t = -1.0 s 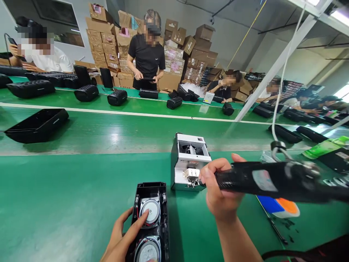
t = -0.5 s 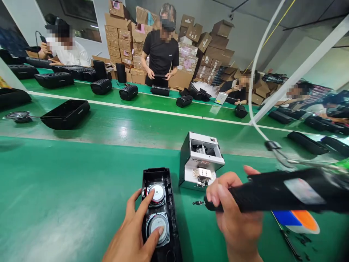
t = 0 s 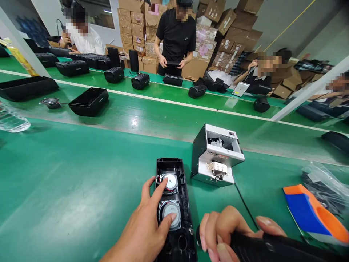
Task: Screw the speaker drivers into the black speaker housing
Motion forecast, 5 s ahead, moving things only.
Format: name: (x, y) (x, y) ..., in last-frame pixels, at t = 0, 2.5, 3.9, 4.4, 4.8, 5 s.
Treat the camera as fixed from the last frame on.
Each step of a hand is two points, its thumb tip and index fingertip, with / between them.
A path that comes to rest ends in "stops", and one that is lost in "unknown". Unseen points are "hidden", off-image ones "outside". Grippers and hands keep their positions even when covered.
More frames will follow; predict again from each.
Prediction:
black electric screwdriver: (273, 251) hidden hidden hidden hidden (263, 241)
left hand: (164, 209)/(165, 180) (177, 237)/(186, 235) (174, 233)/(181, 233) (178, 232)/(183, 235) outside/(180, 195) outside/(172, 189)

